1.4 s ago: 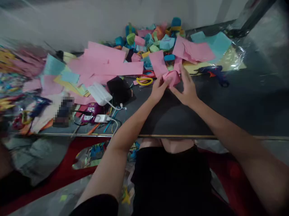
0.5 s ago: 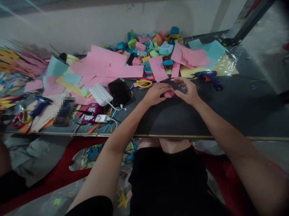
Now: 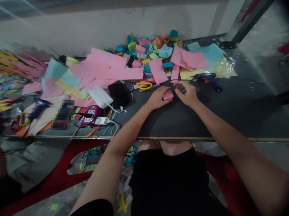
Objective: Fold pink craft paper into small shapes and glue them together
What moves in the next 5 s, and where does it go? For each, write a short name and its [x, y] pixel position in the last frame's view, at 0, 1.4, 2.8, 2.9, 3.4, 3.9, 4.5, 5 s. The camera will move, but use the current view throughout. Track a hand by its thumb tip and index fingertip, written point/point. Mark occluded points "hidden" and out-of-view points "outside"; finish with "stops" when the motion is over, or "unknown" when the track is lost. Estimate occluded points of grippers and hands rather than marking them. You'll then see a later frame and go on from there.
purple marker pen: [155, 86] [153, 87] [176, 97] [178, 97] [182, 92] [181, 91] [179, 92] [178, 91]
left hand: [172, 100]/[171, 88] [155, 88]/[155, 87] [175, 100]/[171, 95] [175, 100]/[171, 96] [169, 94]/[167, 92] [161, 87]/[164, 87] [162, 87]/[164, 86] [171, 95]/[177, 89]
right hand: [176, 90]/[172, 84] [170, 102]/[166, 88] [173, 92]/[177, 101] [174, 92]/[177, 100] [186, 84]/[186, 95] [182, 84]/[186, 95] [181, 82]/[184, 94] [177, 85]/[179, 97]

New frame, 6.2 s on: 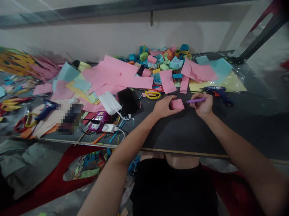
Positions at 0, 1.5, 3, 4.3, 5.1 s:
small folded pink paper box: [177, 105] [181, 112] stops
left hand: [179, 110]/[175, 97] [182, 115]/[179, 105] stops
right hand: [204, 89]/[194, 98] [180, 99]/[190, 103] [186, 97]/[195, 101] [184, 98]/[193, 100] [184, 98]/[193, 101]

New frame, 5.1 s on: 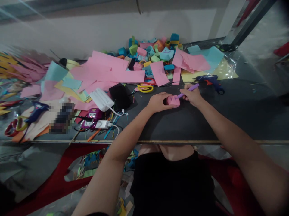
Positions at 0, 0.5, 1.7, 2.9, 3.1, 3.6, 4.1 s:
right hand: [177, 89]/[186, 91] [176, 90]/[186, 91] [172, 95]/[181, 97] [179, 94]/[187, 94] [180, 93]/[188, 94] [180, 91]/[189, 92] [177, 94]/[186, 95]

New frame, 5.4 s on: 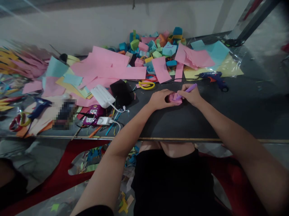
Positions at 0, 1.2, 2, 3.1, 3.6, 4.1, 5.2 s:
purple marker pen: [186, 92] [187, 91] [190, 90] hidden hidden [192, 90] [187, 84]
left hand: [177, 105]/[174, 94] [178, 105]/[174, 94] [178, 105]/[174, 94] [177, 104]/[174, 94] [177, 104]/[174, 94] [177, 104]/[174, 94] [164, 85]/[165, 77]

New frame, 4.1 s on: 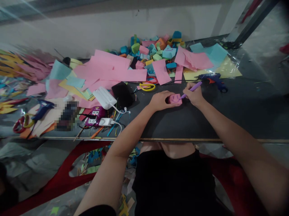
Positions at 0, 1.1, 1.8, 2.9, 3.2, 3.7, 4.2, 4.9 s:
small folded pink paper box: [176, 100] [175, 96] [175, 96] [175, 96] [175, 96] [181, 90] [181, 90] [184, 88]
purple marker pen: [191, 91] [187, 85] [184, 87] [190, 83] [183, 82] [185, 79] stops
narrow pink paper strip: hidden hidden hidden hidden hidden hidden [128, 80] [162, 94]
left hand: [177, 105]/[175, 95] [165, 87]/[165, 79] [169, 89]/[172, 88] [153, 83]/[153, 79] [139, 86]/[137, 87] [137, 87]/[136, 84] [130, 77]/[127, 75] [156, 81]/[162, 84]
right hand: [179, 90]/[188, 90] [199, 73]/[187, 85] [191, 75]/[184, 85] [192, 77]/[184, 83] [176, 93]/[174, 89] [179, 93]/[174, 92] [177, 94]/[173, 92] [168, 107]/[165, 89]

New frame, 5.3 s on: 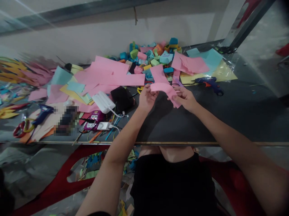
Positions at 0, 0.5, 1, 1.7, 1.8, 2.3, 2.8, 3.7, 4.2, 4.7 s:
narrow pink paper strip: [166, 90] [162, 91] [169, 96] [170, 96] [167, 94] [161, 92] [170, 90] [170, 78] stops
left hand: [149, 86]/[150, 88] [143, 83]/[143, 85] [166, 97]/[167, 89] [169, 96]/[168, 95] [165, 94]/[164, 96] [162, 95]/[159, 99] [166, 96]/[165, 95] [147, 86]/[149, 84] [129, 85]/[129, 78] unknown
right hand: [171, 96]/[170, 93] [174, 96]/[173, 97] [175, 96]/[175, 98] [172, 95]/[172, 97] [172, 96]/[172, 97] [169, 101]/[170, 85] [176, 90]/[175, 92] [180, 86]/[176, 82] [171, 103]/[167, 104] [171, 104]/[168, 104]

